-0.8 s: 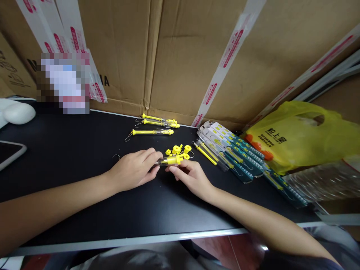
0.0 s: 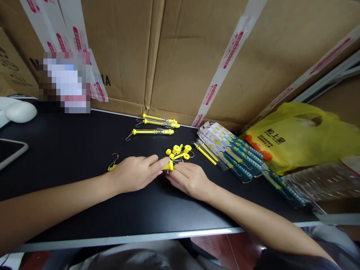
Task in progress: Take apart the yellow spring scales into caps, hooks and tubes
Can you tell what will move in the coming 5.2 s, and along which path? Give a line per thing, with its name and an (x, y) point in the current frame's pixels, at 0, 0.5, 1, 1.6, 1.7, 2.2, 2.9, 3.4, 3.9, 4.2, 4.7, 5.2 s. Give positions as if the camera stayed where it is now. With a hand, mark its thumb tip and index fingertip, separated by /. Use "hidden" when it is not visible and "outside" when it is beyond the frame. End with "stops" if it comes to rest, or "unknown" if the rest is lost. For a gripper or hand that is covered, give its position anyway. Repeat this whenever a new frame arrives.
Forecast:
yellow spring scale with rod and hook: (145, 167) (145, 167) (145, 173) (145, 175) (146, 176) (146, 179) (147, 175) (145, 174) (140, 170) stops
bent wire handle: (169, 173) (170, 176) (170, 186) (171, 188) (171, 189) (174, 193) (176, 186) (176, 184) (175, 174) (175, 173) (174, 172) (171, 171)
yellow end cap: (169, 166) (168, 167) (168, 178) (168, 179) (169, 184) (168, 187) (169, 180) (167, 177) (163, 172) (163, 172) (162, 174) (162, 175)
left hand: (157, 170)/(166, 160) (161, 172)/(165, 161) (163, 180)/(162, 175) (168, 184)/(159, 180) (169, 189)/(158, 182) (171, 195)/(156, 185) (174, 191)/(159, 180) (172, 186)/(156, 177) (167, 179)/(152, 171) (166, 179)/(151, 172) (165, 180)/(150, 173) (164, 181)/(150, 174)
right hand: (169, 176)/(170, 178) (176, 174)/(172, 173) (173, 174)/(167, 172) (173, 176)/(167, 175) (174, 178)/(168, 178) (174, 185)/(166, 182) (175, 175)/(167, 174) (174, 172)/(165, 173) (175, 165)/(167, 159) (175, 165)/(168, 158) (172, 166)/(169, 162) (169, 174)/(169, 146)

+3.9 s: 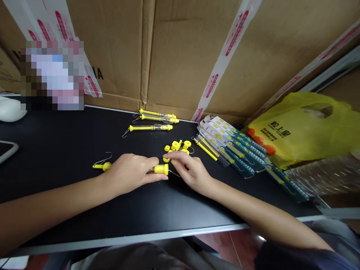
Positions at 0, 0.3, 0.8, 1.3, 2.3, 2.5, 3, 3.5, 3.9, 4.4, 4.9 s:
yellow spring scale with rod and hook: (137, 168) (137, 168) (136, 167) (135, 169) (135, 168) (135, 167) (135, 165) (136, 164) (134, 162) (133, 161) (136, 164)
bent wire handle: (174, 172) (174, 171) (173, 170) (170, 169) (156, 147) stops
yellow end cap: (161, 170) (161, 170) (161, 172) (161, 173) (160, 173) (161, 172) (161, 167) (163, 166) (169, 161) (179, 150) (179, 140)
bunch of yellow caps and hooks: (177, 148) (177, 148) (177, 148) (172, 151) (162, 139) (161, 140) (165, 139) stops
left hand: (166, 177)/(150, 169) (164, 177)/(149, 170) (163, 178)/(148, 171) (162, 179)/(148, 172) (162, 179)/(148, 172) (160, 177)/(149, 170) (159, 171)/(156, 163) (158, 170)/(162, 160) (158, 167)/(160, 155) (157, 167)/(159, 156) (157, 168)/(161, 159)
right hand: (174, 163)/(164, 156) (173, 162)/(166, 156) (171, 163)/(168, 159) (168, 172)/(167, 143) (150, 144)/(148, 134) (156, 144)/(152, 136) (162, 176)/(164, 163) (164, 173)/(165, 165) (170, 165)/(172, 161) (179, 152)/(182, 150) (181, 145)/(181, 136)

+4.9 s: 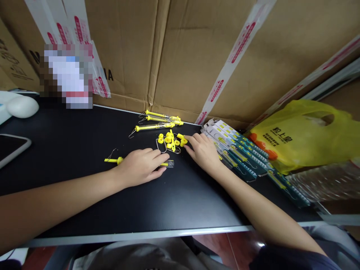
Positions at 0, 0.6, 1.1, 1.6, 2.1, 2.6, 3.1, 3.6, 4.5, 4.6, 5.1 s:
yellow spring scale with rod and hook: (142, 163) (150, 160) (154, 156) (155, 156) (155, 155) (154, 155) (154, 156) (154, 157) (162, 152) stops
clear plastic tube: (168, 164) (158, 160) (159, 157) (160, 158) (161, 156) (160, 156) (160, 158) (161, 157) (167, 152) (167, 153) (170, 151)
yellow slotted adjusting screw: hidden (163, 161) (169, 160) (173, 161) (173, 159) (173, 159) (173, 161) (173, 160) (185, 153) (184, 153) (177, 152)
left hand: (164, 167)/(166, 159) (165, 162)/(162, 150) (146, 132)/(149, 137) (159, 161)/(159, 153) (158, 158)/(155, 154) (158, 159)/(155, 154) (158, 160)/(156, 155) (157, 160)/(155, 156) (158, 156)/(163, 151) stops
right hand: (185, 146)/(185, 137) (173, 167)/(172, 162) (175, 166)/(174, 161) (177, 165)/(172, 157) (183, 162)/(175, 155) (186, 151)/(184, 151) (183, 149)/(179, 149) (186, 148)/(182, 147) (179, 157)/(181, 153) (180, 155)/(183, 152) (182, 153)/(184, 151)

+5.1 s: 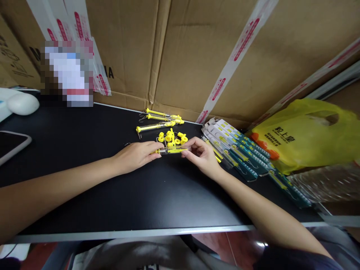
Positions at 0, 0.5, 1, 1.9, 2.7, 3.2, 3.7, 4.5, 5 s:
yellow spring scale with rod and hook: (160, 151) (159, 151) (158, 152) (163, 159) (161, 166) (161, 166) (160, 157) stops
clear plastic tube: (170, 150) (173, 149) (179, 150) (224, 128) (200, 143) (199, 144) (203, 152) stops
yellow slotted adjusting screw: (177, 151) (178, 150) (176, 152) (185, 159) (184, 176) (185, 176) (181, 163) (177, 161) (175, 161)
left hand: (160, 155)/(163, 150) (159, 155)/(162, 150) (160, 156)/(163, 149) (159, 157)/(162, 156) (159, 159)/(161, 160) (161, 170)/(159, 164) (160, 159)/(158, 158) (164, 163)/(164, 160) (165, 162)/(164, 163)
right hand: (182, 152)/(185, 150) (185, 150)/(187, 148) (185, 152)/(187, 147) (230, 121)/(218, 126) (198, 147)/(203, 143) (197, 147)/(204, 141) (180, 170)/(183, 168) (176, 165)/(175, 167) (177, 164)/(174, 162)

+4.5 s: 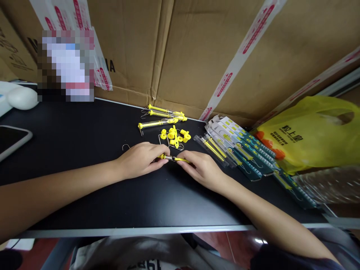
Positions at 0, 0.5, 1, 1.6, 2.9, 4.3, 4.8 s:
yellow spring scale with rod and hook: (162, 157) (162, 157) (159, 159) (158, 161) (157, 163) (148, 156) (142, 151)
yellow slotted adjusting screw: (180, 159) (177, 158) (175, 161) (174, 164) (174, 166) (182, 148) (178, 154)
left hand: (167, 160)/(167, 157) (167, 160)/(166, 160) (166, 162)/(166, 161) (169, 165)/(167, 165) (168, 165)/(165, 165) (166, 160)/(165, 157) (163, 157)/(165, 145)
right hand: (179, 163)/(178, 164) (179, 162)/(176, 160) (175, 166)/(175, 170) (175, 167)/(172, 174) (174, 168)/(175, 175) (181, 150)/(179, 152) (179, 157)/(184, 155)

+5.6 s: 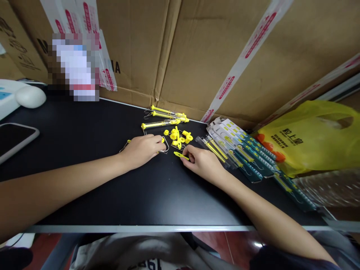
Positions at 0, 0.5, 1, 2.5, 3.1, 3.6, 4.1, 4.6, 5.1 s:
yellow spring scale with rod and hook: (146, 148) (147, 147) (144, 147) (166, 155) (174, 159) (171, 155) (167, 153) (170, 154) (173, 156)
yellow slotted adjusting screw: (181, 155) (177, 152) (170, 140) hidden (162, 140) stops
left hand: (158, 149)/(162, 151) (165, 154)/(165, 147) (163, 154)/(157, 152) (165, 156)/(175, 144) (166, 170)/(177, 170) (161, 150)/(171, 151) (167, 156)/(168, 155) (167, 156)/(166, 154) (167, 158)/(172, 155)
right hand: (183, 158)/(185, 157) (179, 155)/(181, 153) (171, 139)/(172, 139) (177, 179)/(177, 165) (179, 162)/(171, 158) (180, 158)/(178, 158) (180, 155)/(178, 153) (176, 164)/(178, 165) (174, 169)/(171, 167)

